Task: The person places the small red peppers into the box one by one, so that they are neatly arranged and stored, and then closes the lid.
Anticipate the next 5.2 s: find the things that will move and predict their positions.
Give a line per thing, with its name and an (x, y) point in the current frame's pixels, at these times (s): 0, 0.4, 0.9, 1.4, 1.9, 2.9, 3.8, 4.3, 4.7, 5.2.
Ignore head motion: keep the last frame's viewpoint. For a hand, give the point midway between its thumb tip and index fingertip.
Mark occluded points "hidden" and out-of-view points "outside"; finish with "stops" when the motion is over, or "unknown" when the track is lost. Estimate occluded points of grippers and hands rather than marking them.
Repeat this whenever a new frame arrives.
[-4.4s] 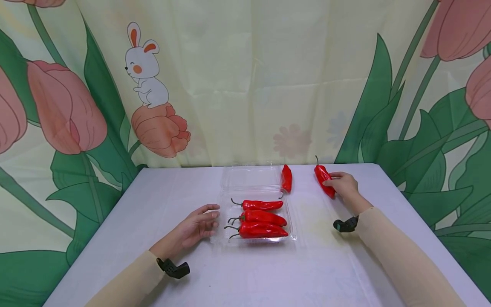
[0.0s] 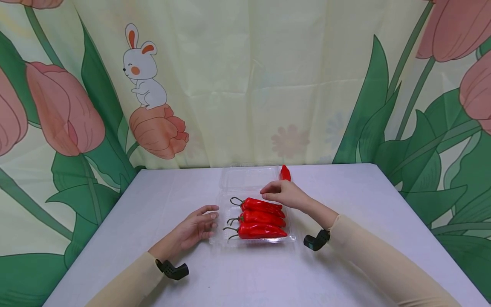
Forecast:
slender red pepper: (285, 174) (285, 174) (285, 174) (285, 174) (285, 174) (287, 180) (299, 193) (302, 194) (303, 192) (308, 190)
right hand: (265, 197) (267, 194) (273, 185) (286, 177) (293, 176) (294, 181) (304, 194) (308, 193) (310, 191) (317, 190)

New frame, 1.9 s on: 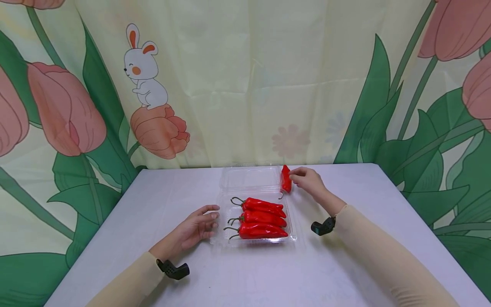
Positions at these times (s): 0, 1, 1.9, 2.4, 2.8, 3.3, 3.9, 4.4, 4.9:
slender red pepper: (286, 179) (288, 180) (300, 193) (303, 194) (304, 193) (310, 191) (306, 181) (291, 184) (278, 187)
right hand: (294, 176) (295, 181) (305, 194) (309, 193) (311, 191) (318, 190) (316, 182) (301, 184) (287, 187)

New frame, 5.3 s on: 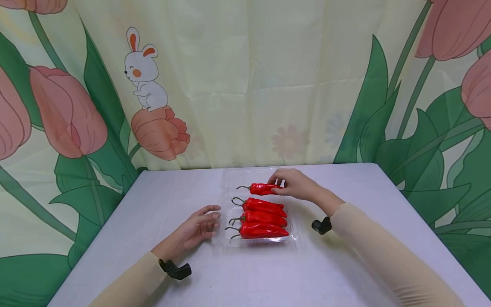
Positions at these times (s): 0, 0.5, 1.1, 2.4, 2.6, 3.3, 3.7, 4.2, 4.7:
clear plastic box with hinged lid: (257, 207) (257, 207) (257, 207) (270, 206) (270, 206) (270, 199) (269, 195) (269, 200) (268, 202)
left hand: (221, 213) (221, 213) (223, 211) (234, 185) (235, 184) (236, 180) (236, 177) (234, 181) (232, 184)
right hand: (274, 190) (267, 192) (280, 184) (301, 180) (301, 179) (302, 175) (300, 174) (302, 179) (301, 180)

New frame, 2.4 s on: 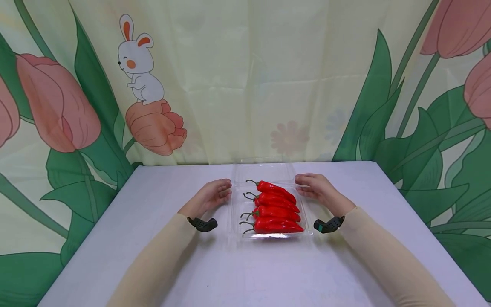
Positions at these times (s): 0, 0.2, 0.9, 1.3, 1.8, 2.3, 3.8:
clear plastic box with hinged lid: (268, 203) (268, 203) (268, 197) (268, 192) (267, 197) (266, 199) (266, 201)
left hand: (232, 182) (233, 181) (234, 177) (234, 173) (232, 178) (229, 181) (232, 228)
right hand: (300, 177) (300, 176) (301, 173) (299, 172) (300, 176) (300, 177) (306, 224)

